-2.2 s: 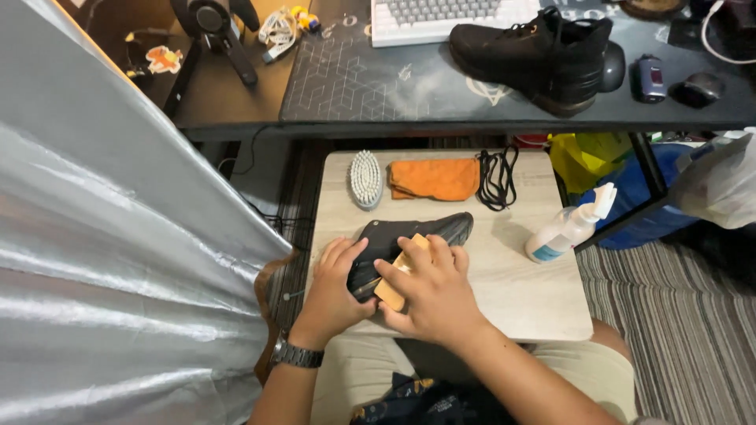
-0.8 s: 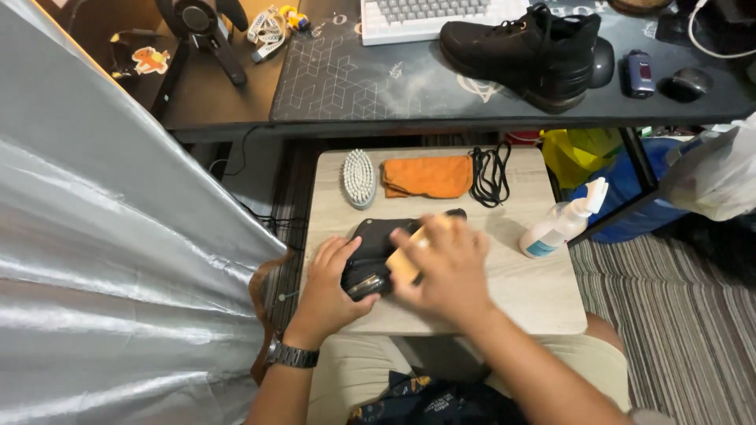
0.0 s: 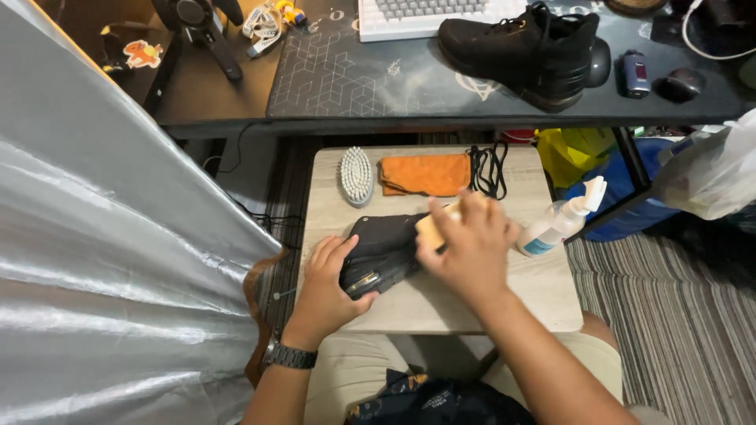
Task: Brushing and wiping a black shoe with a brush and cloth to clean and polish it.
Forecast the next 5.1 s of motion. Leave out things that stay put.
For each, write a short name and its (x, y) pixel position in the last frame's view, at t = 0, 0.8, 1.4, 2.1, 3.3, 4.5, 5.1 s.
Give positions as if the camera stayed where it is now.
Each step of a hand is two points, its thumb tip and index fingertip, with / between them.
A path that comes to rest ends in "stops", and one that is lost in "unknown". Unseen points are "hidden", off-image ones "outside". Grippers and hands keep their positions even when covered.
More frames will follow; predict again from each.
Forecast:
wooden shoe brush: (439, 226) (424, 241) (438, 230) (418, 242) (451, 192) (402, 264) (407, 251)
right hand: (424, 237)/(432, 200) (407, 261)/(406, 221) (414, 250)/(418, 212) (397, 266)/(396, 229) (446, 191)/(443, 178) (380, 298)/(376, 259) (384, 280)/(381, 240)

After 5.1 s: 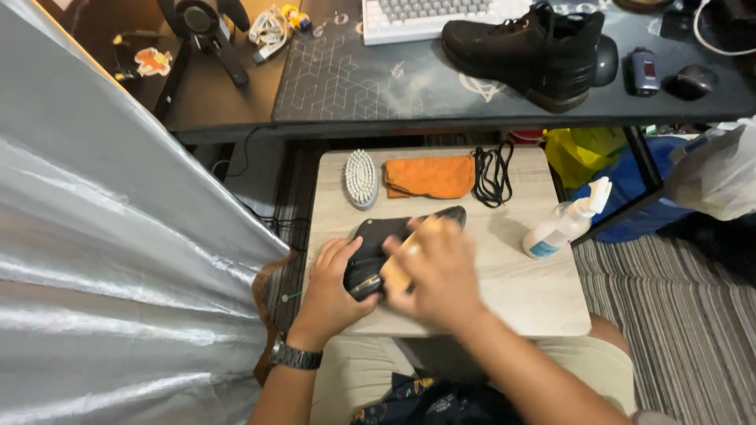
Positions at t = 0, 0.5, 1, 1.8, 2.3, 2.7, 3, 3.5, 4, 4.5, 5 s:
black sneaker without laces: (383, 246) (400, 250) (382, 247) (391, 249) (395, 234) (377, 249) (381, 246) (388, 249) (399, 249) (398, 249) (387, 250)
wooden shoe brush: (411, 253) (471, 203) (420, 246) (446, 225) (379, 273) (415, 248) (414, 254) (434, 234) (461, 197) (463, 205) (426, 247)
left hand: (377, 299)/(360, 238) (378, 301)/(360, 238) (379, 296)/(360, 239) (377, 298)/(359, 241) (362, 292)/(358, 242) (375, 300)/(359, 239) stops
right hand: (388, 282)/(385, 242) (460, 205)/(455, 182) (400, 270)/(396, 236) (425, 239)/(430, 208) (356, 302)/(357, 263) (387, 269)/(386, 237) (390, 280)/(383, 245) (419, 254)/(417, 221) (457, 194)/(451, 181) (455, 209)/(447, 187) (408, 270)/(404, 232)

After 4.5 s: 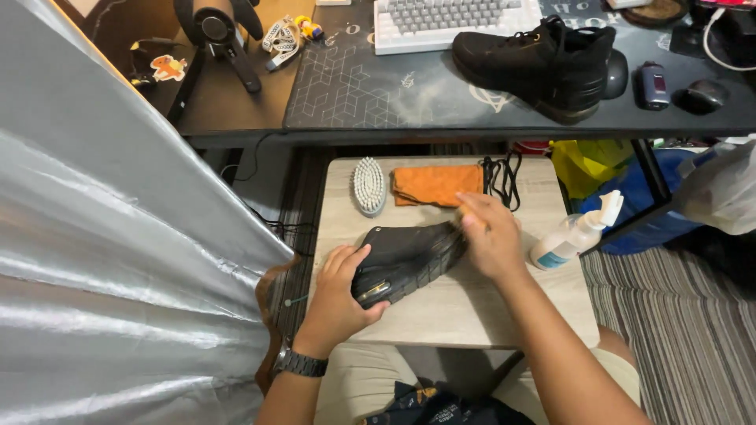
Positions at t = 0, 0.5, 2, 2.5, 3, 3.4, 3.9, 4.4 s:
black sneaker without laces: (406, 256) (395, 257) (402, 282) (406, 274) (399, 262) (396, 266) (410, 258) (418, 254)
wooden shoe brush: (472, 214) (435, 256) (532, 276) (499, 248) (420, 286) (456, 255) (403, 298) (374, 306)
left hand: (386, 306)/(369, 245) (385, 309)/(369, 245) (384, 331)/(360, 289) (385, 321)/(370, 270) (383, 314)/(370, 255) (381, 316)/(337, 260) (391, 318)/(360, 277) (377, 309)/(361, 278)
right hand: (464, 218)/(456, 196) (417, 278)/(413, 240) (547, 300)/(528, 251) (504, 260)/(494, 219) (392, 311)/(400, 269) (431, 267)/(448, 230) (382, 320)/(383, 279) (343, 337)/(352, 294)

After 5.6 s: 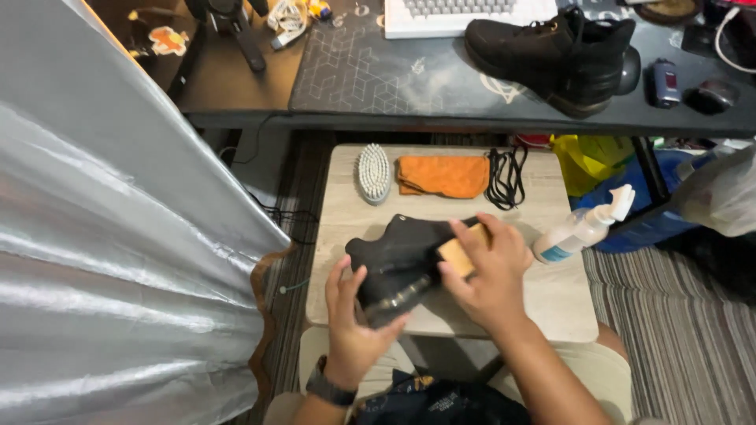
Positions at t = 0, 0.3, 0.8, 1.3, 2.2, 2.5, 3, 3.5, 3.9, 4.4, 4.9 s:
black sneaker without laces: (404, 262) (414, 276) (427, 262) (425, 267) (432, 254) (427, 263) (413, 260) (412, 251) (406, 258) (404, 260) (417, 245)
wooden shoe brush: (463, 249) (478, 251) (457, 304) (464, 290) (438, 333) (475, 277) (468, 269) (430, 313) (449, 278) (448, 280) (421, 315)
left hand: (406, 315)/(363, 271) (432, 342)/(359, 263) (452, 339)/(384, 257) (448, 333)/(384, 259) (425, 316)/(382, 269) (445, 326)/(376, 260) (430, 317)/(359, 257) (423, 319)/(359, 261) (425, 322)/(356, 260) (424, 322)/(355, 263) (425, 325)/(357, 267)
right hand: (442, 262)/(452, 222) (483, 253)/(475, 219) (441, 327)/(444, 260) (461, 301)/(456, 249) (408, 377)/(409, 315) (469, 286)/(461, 246) (456, 287)/(450, 247) (414, 357)/(400, 297) (441, 294)/(436, 250) (439, 302)/(428, 257) (404, 362)/(392, 302)

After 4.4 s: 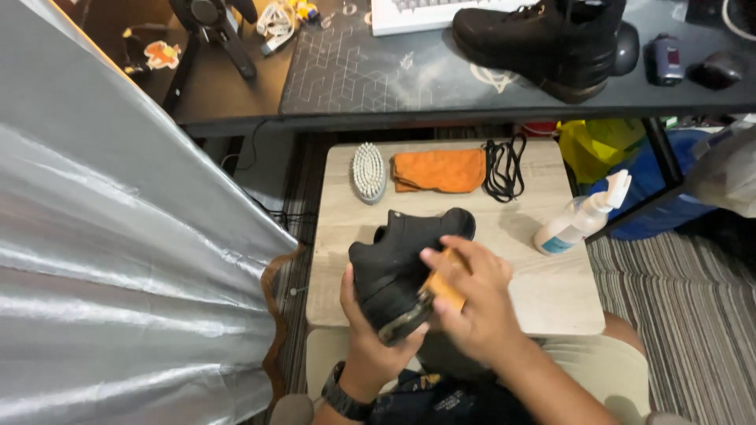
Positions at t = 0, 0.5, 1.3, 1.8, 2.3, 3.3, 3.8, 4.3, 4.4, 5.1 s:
black sneaker without laces: (400, 262) (414, 246) (401, 258) (414, 242) (425, 244) (390, 261) (382, 260) stops
wooden shoe brush: (445, 281) (418, 317) (448, 265) (413, 305) (389, 336) (461, 205) (478, 199) (477, 267) (462, 269) (481, 268)
left hand: (422, 324)/(351, 267) (423, 327)/(353, 271) (422, 324)/(352, 266) (424, 311)/(403, 273) (362, 278)/(409, 263) (392, 319)/(331, 264) (374, 316)/(318, 261) (370, 317)/(309, 258) stops
right hand: (435, 303)/(423, 258) (398, 365)/(385, 305) (437, 284)/(425, 243) (396, 344)/(377, 296) (368, 367)/(356, 318) (464, 205)/(449, 187) (472, 192)/(470, 193) (495, 217)/(492, 268) (493, 217)/(493, 252) (496, 244)/(499, 229)

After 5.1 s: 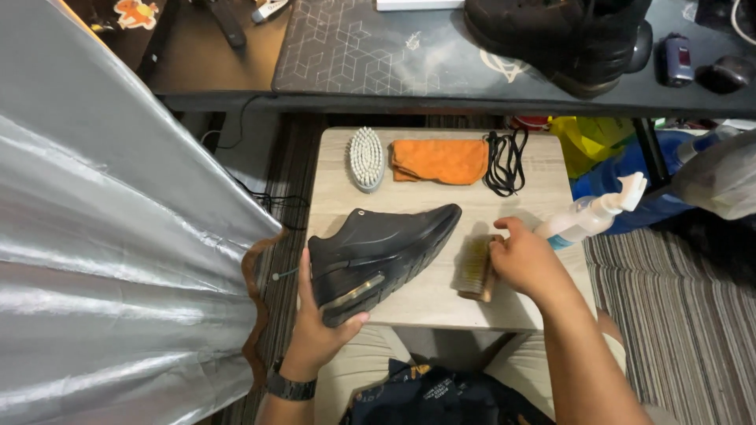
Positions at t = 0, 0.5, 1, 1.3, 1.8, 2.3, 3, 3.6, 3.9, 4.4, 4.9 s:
wooden shoe brush: (478, 267) (490, 253) (532, 191) (556, 155) (542, 169) stops
white spray bottle: (586, 218) (586, 218) (586, 218) (586, 218) (584, 221) (586, 192) stops
orange cloth: (439, 161) (439, 161) (439, 161) (439, 161) (439, 161) (439, 161) (428, 160) (460, 221) (447, 219) (446, 226) (406, 277)
right hand: (496, 244)/(498, 228) (485, 274)/(520, 231) (515, 172)/(561, 139) (518, 183)/(562, 143) (546, 242)/(608, 221) (547, 228)/(599, 215) (457, 160)/(445, 153) (472, 241)/(458, 210) (475, 247)/(452, 214) (471, 260)/(448, 226) (438, 301)/(403, 273)

